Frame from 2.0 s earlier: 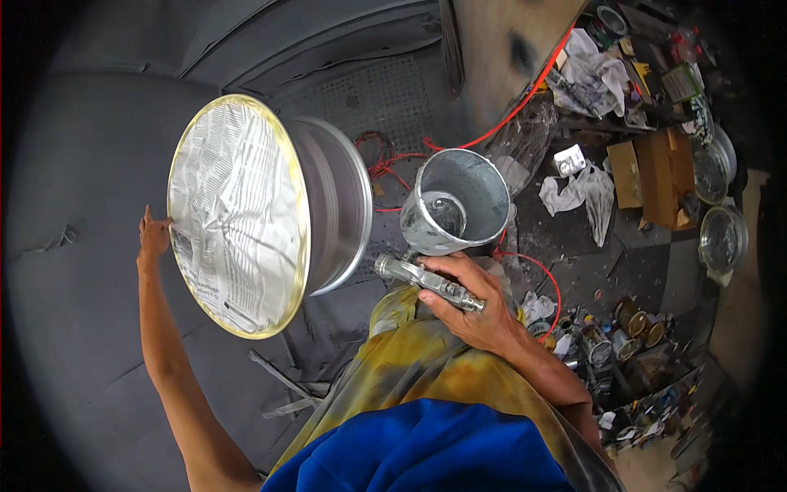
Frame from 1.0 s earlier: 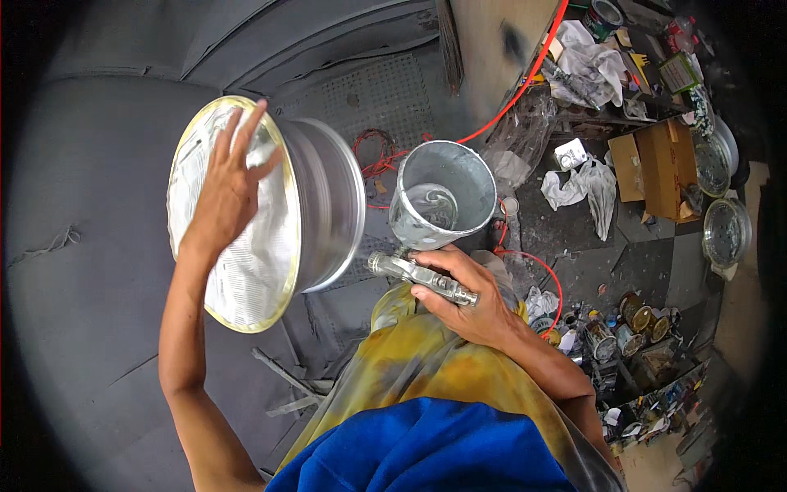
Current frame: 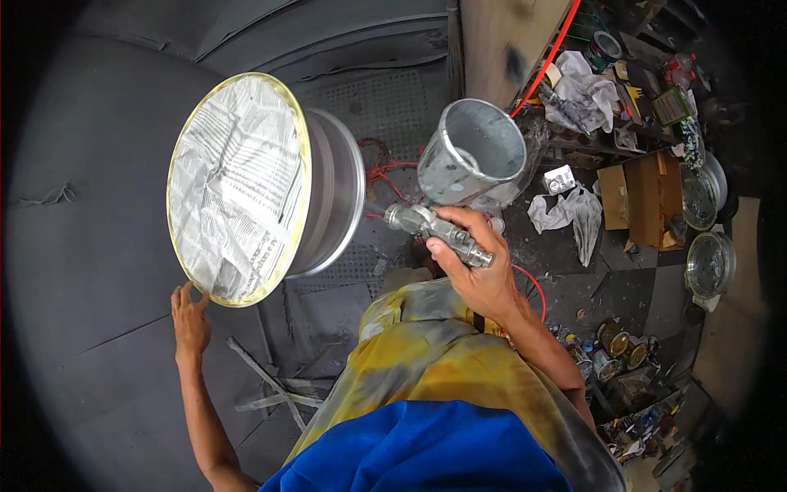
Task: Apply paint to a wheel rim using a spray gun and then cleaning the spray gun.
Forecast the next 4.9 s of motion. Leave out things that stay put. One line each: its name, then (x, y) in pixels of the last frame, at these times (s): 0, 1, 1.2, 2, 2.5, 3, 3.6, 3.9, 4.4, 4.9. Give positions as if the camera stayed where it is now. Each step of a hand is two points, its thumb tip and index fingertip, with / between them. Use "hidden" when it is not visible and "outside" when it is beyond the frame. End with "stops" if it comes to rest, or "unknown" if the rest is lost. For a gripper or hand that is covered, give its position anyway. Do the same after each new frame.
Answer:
metal spray gun with cup: (449, 197) (494, 172) (486, 217) (489, 215) (461, 236) (496, 176) (484, 212) (510, 262) (565, 311) (695, 311)
red air hose: (537, 285) (460, 237) (412, 233) (438, 255) (411, 253) (466, 257) (447, 259) (543, 346) (512, 439) (569, 400)
left hand: (197, 316)/(205, 294) (355, 309)/(359, 282) (477, 303)/(492, 267) (512, 303)/(506, 290) (517, 298)/(517, 291) (515, 296)/(509, 284) (490, 300)/(491, 290) (489, 325)/(489, 282) (548, 337)/(563, 316) (687, 322)/(689, 307)
right hand: (430, 247)/(439, 216) (482, 222)/(485, 193) (485, 272)/(482, 237) (489, 261)/(486, 231) (472, 272)/(464, 245) (494, 218)/(491, 190) (476, 264)/(477, 231) (482, 303)/(496, 275) (519, 374)/(554, 368) (546, 395)/(550, 392)

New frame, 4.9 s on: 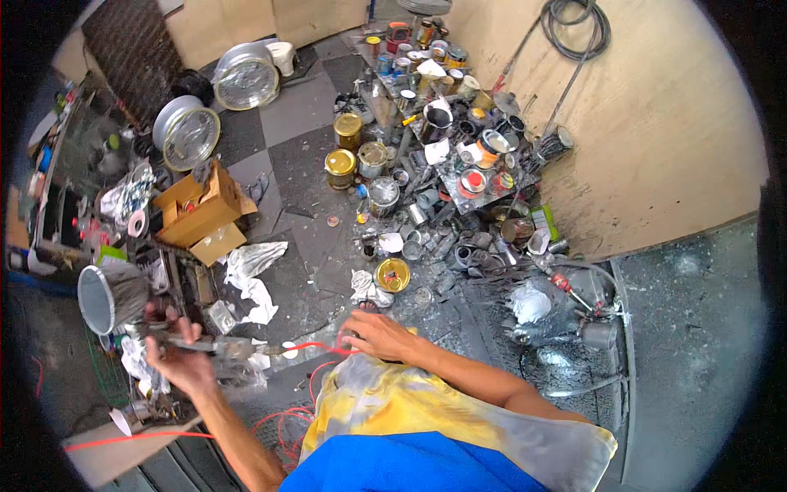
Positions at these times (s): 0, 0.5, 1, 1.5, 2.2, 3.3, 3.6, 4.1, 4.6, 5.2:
metal spray gun with cup: (141, 317) (166, 182) (283, 147) (334, 149) (326, 248) (391, 242) stops
red air hose: (317, 346) (348, 294) (314, 218) (288, 206) (278, 347) (302, 268) (299, 267) (296, 280) (298, 277) (318, 391)
left hand: (147, 337)/(150, 304) (155, 204)/(171, 193) (272, 155)/(283, 150) (315, 152)/(329, 146) (309, 258)/(319, 249) (394, 255)/(385, 232) (397, 256)/(392, 234) (397, 257)/(390, 235) (397, 257)/(391, 236) (398, 249)/(383, 234)
right hand: (348, 339)/(348, 327) (399, 295)/(402, 287) (392, 278)/(397, 275) (385, 298)/(388, 301) (407, 364)/(411, 366) (421, 256)/(424, 258) (421, 254)/(422, 254) (420, 249)/(422, 249) stops

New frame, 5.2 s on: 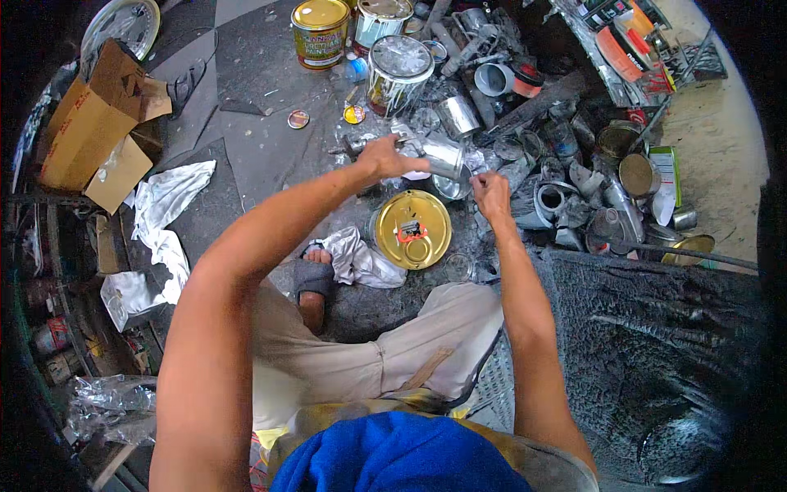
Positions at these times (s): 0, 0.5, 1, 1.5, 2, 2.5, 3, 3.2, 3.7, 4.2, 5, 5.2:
metal spray gun with cup: (412, 151) (301, 171) (251, 214) (281, 216) (300, 223) (329, 220) (371, 196) (379, 188) (383, 191) (390, 194) (334, 205) (329, 217)
red air hose: (256, 474) (228, 442) (232, 436) (228, 428) (242, 442) (231, 438) (233, 434) (228, 404) (238, 433) stops
crumpled white rag: (360, 260) (343, 247) (335, 259) (322, 194) (362, 272) stops
clear plastic mixing cup: (450, 183) (450, 183) (450, 183) (450, 183) (450, 183) (449, 172) (473, 169) (470, 167) (455, 163) (467, 166) (460, 186) (466, 190)
left hand: (428, 171)/(393, 141) (281, 178)/(295, 188) (237, 222)/(263, 228) (266, 227)/(287, 234) (281, 238)/(297, 241) (306, 236)/(316, 224) (343, 207)/(348, 206) (351, 202)/(354, 206) (358, 204)/(361, 207) (365, 206)/(370, 207) (310, 222)/(320, 216) (308, 231)/(316, 224)
right hand: (470, 178)/(474, 177) (351, 269)/(340, 247) (340, 251)/(353, 236) (338, 163)/(333, 156) (387, 241)/(400, 222) (437, 193)/(466, 155) (474, 200)/(479, 142) (479, 200)/(469, 138) (473, 183)/(443, 145) (482, 193)/(460, 142) (449, 207)/(471, 167) (457, 215)/(485, 178)

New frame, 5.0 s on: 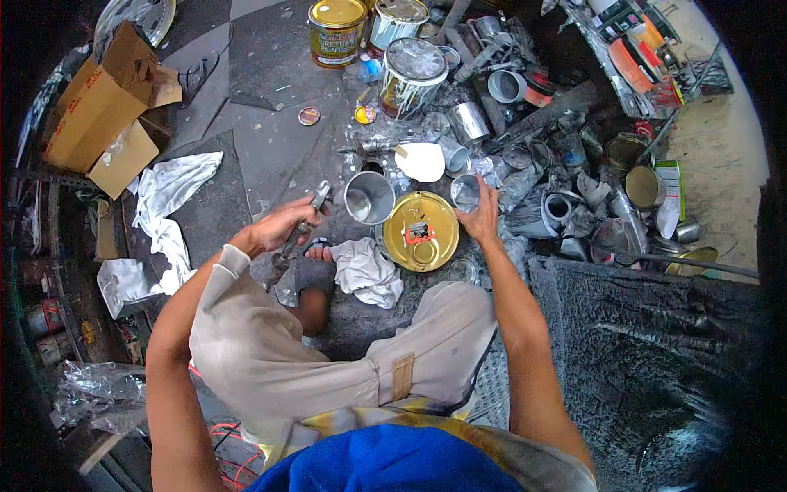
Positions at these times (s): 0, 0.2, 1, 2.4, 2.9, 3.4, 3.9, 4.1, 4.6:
metal spray gun with cup: (342, 203) (336, 215) (339, 229) (381, 232) (375, 233) (374, 233) (379, 220) stops
red air hose: (224, 430) (226, 428) outside (161, 481) (163, 480) (160, 480) (148, 491) (148, 488) (152, 486)
green and white can with gold top: (419, 231) (419, 231) (429, 231) (479, 279) (478, 279) (474, 275) (441, 255) (438, 253) (444, 258)
left hand: (317, 218)/(327, 213) (314, 228)/(322, 221) (316, 239)/(320, 232) (374, 240)/(363, 224) (367, 241)/(358, 224) (362, 239)/(367, 243) (363, 233)/(360, 221) (358, 230)/(356, 222) (357, 232)/(359, 228)
right hand: (456, 213)/(480, 173) (464, 220)/(494, 184) (422, 267)/(418, 219) (468, 304)/(446, 262) (469, 302)/(449, 259) (470, 300)/(448, 255) (452, 292)/(443, 242) (437, 290)/(444, 242) (495, 208)/(507, 206)

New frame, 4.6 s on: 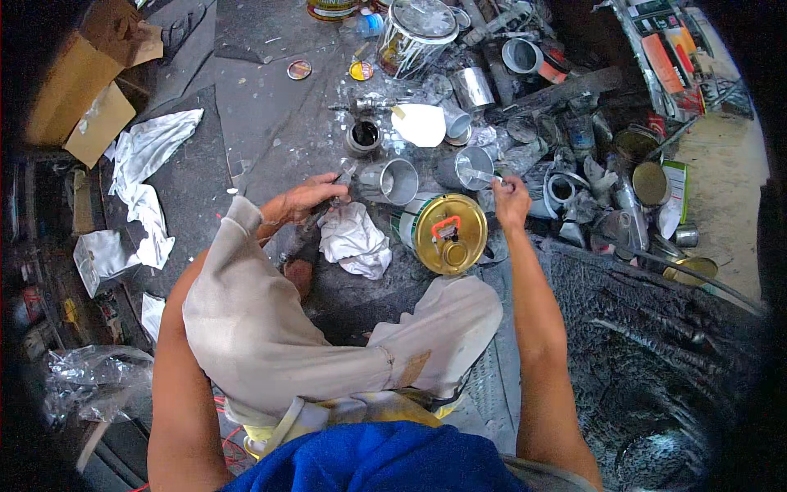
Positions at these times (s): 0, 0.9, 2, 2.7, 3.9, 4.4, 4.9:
metal spray gun with cup: (365, 184) (371, 191) (367, 202) (366, 203) (362, 203) (360, 198) (362, 192)
flat metal stirring stick: (487, 176) (501, 188) (407, 216) (404, 220) (399, 216) (415, 209) (449, 213)
left hand: (345, 197)/(347, 193) (354, 198)/(353, 191) (339, 213)/(349, 218) (343, 211)/(350, 208) (339, 210)/(349, 202) (338, 210)/(348, 200) (341, 207)/(349, 192)
right hand: (494, 181)/(507, 180) (534, 198)/(526, 192) (424, 232)/(419, 218) (420, 237)/(416, 224) (420, 234)/(414, 220) (457, 223)/(449, 214) (501, 231)/(489, 222)

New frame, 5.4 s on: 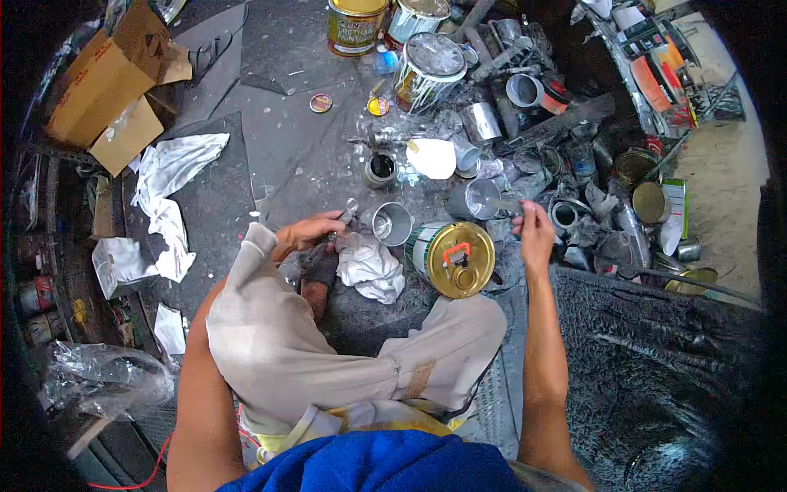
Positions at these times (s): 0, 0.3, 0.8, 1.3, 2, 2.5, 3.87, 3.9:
metal spray gun with cup: (365, 220) (324, 201) (287, 184) (305, 201) stops
red air hose: (154, 470) (150, 467) (148, 462) (221, 434) stops
crumpled white rag: (370, 267) (370, 267) (358, 263) (358, 277) (356, 296) (338, 315) (359, 284) (360, 282)
paint-stained metal spatula: (378, 139) (378, 139) (378, 139) (378, 139) (385, 140) (386, 142) (397, 144) (397, 144)
left hand: (342, 232)/(351, 225) (313, 221)/(316, 217) (283, 201)/(283, 205) (289, 150)/(272, 150) (357, 147)/(357, 146) (353, 160)/(353, 159) (378, 156)/(373, 157) (374, 157)/(371, 158)
right hand: (531, 204)/(523, 202) (492, 202)/(502, 190) (377, 294)/(366, 251) (366, 293)/(365, 272) (356, 321)/(362, 298) (355, 350)/(347, 318) (366, 291)/(352, 271) (369, 287)/(355, 267)

